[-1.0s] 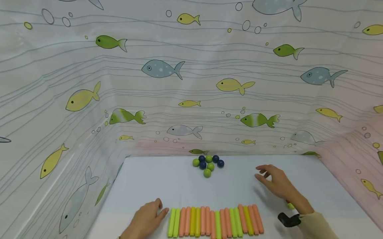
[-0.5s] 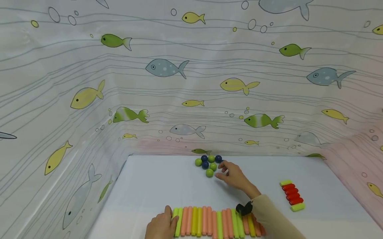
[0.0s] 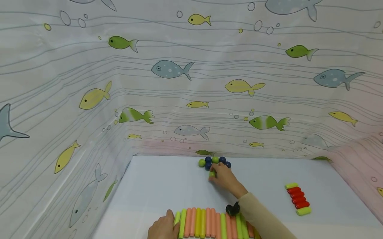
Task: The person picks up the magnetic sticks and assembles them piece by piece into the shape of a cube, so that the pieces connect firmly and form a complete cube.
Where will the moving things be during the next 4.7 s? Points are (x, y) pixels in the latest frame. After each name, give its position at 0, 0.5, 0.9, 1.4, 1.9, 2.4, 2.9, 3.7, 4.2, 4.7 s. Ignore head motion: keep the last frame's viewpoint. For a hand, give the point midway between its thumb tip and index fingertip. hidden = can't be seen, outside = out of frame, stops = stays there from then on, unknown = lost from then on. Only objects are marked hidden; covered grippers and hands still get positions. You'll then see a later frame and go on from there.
long lime green magnetic stick: (177, 220) (179, 209) (190, 195) (193, 193) (192, 190) (191, 186) (191, 187) (191, 185) (191, 187) (192, 189)
green magnetic ball: (212, 175) (209, 179) (200, 180) (196, 179) (194, 177) stops
long lime green magnetic stick: (183, 223) (183, 223) (183, 223) (183, 223) (183, 223) (183, 223) (180, 226) (184, 207) (211, 180) (211, 174)
left hand: (172, 227) (178, 207) (188, 195) (191, 192) (190, 189) stops
right hand: (206, 177) (204, 180) (197, 179) (192, 178) (194, 177) (183, 213) (178, 217) (186, 204) (213, 180) (212, 176)

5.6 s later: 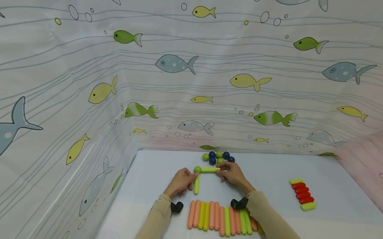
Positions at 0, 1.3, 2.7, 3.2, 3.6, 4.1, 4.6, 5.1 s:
green magnetic ball: (220, 161) (221, 164) (220, 169) stops
long pink magnetic stick: (191, 215) (191, 215) (191, 215) (191, 215) (191, 215) (190, 215) (197, 196) (221, 187)
left hand: (191, 177) (197, 170) stops
right hand: (213, 171) (216, 163) (215, 169) (216, 169) (199, 196) (187, 209) (192, 189) (217, 183)

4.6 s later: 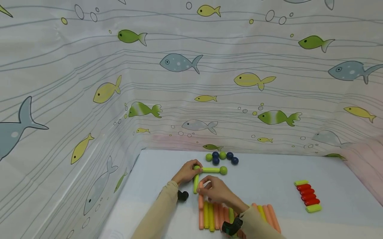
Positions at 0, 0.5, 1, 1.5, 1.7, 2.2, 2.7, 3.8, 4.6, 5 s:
long lime green magnetic stick: (196, 183) (197, 183) (196, 183) (194, 186) (192, 187) (196, 189) (210, 190) (215, 191) stops
green magnetic ball: (197, 168) (197, 168) (196, 168) (191, 170) (187, 172) (187, 178) (197, 186) (201, 194) stops
long lime green magnetic stick: (211, 170) (210, 170) (211, 170) (205, 170) (201, 170) (197, 171) (200, 174) (200, 179) stops
green magnetic ball: (223, 170) (224, 170) (223, 169) (218, 167) (212, 166) (207, 163) (205, 163) (202, 165) (199, 166) (199, 166)
long pink magnetic stick: (201, 196) (225, 187) (224, 184) (223, 182) (218, 176) (217, 170) (217, 167) (211, 167) stops
dark blue magnetic ball: (216, 161) (216, 161) (216, 161) (216, 161) (216, 161) (216, 161) (216, 161) (216, 163) (223, 165) (225, 166)
left hand: (199, 170) (199, 170) (199, 170) (193, 172) (189, 173) (185, 180) (194, 188) (202, 165) (198, 167) (198, 166)
right hand: (196, 189) (221, 183) (221, 181) (218, 178) (215, 178) (218, 174) (221, 170) (213, 160) (219, 163) (221, 165)

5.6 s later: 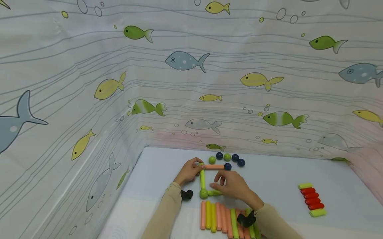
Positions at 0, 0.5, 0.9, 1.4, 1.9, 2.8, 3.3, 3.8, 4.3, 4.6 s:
long pink magnetic stick: (203, 216) (203, 215) (201, 212) (227, 174) (230, 179) stops
dark blue magnetic ball: (241, 162) (241, 162) (241, 162) (241, 162) (241, 162) (260, 169) (266, 171) (238, 193) (235, 192) (235, 192)
left hand: (201, 166) (201, 166) (201, 166) (201, 167) (201, 166) (209, 194) stops
right hand: (210, 185) (200, 215) (200, 212) (224, 176) (228, 180) (250, 165) (260, 172) (233, 196) (230, 194) (224, 192)

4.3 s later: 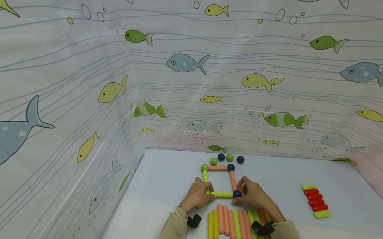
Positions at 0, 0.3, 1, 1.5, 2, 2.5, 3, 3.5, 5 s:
long yellow magnetic stick: (211, 226) (211, 226) (211, 226) (211, 226) (210, 224) (216, 199) (218, 183) stops
left hand: (210, 197) (210, 197) (209, 195) (209, 195) (206, 193) (206, 193) (206, 192) (207, 192) (212, 189)
right hand: (232, 196) (226, 193) (227, 197) (222, 196) (204, 221) (214, 191) (222, 178) (221, 177) (304, 188)

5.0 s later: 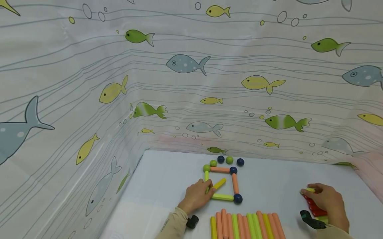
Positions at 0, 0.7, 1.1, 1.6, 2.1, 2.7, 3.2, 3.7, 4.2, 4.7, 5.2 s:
short lime green magnetic stick: (309, 191) (272, 170) (236, 176) (232, 177) stops
long yellow magnetic stick: (214, 228) (214, 228) (214, 228) (214, 228) (214, 228) (214, 228) (214, 228) (214, 228) (212, 225) (211, 206) (209, 187)
right hand: (304, 191) (270, 171) (233, 178) (229, 178) (229, 175) (228, 177) (228, 181) (227, 184) (207, 225) (206, 200) (206, 183)

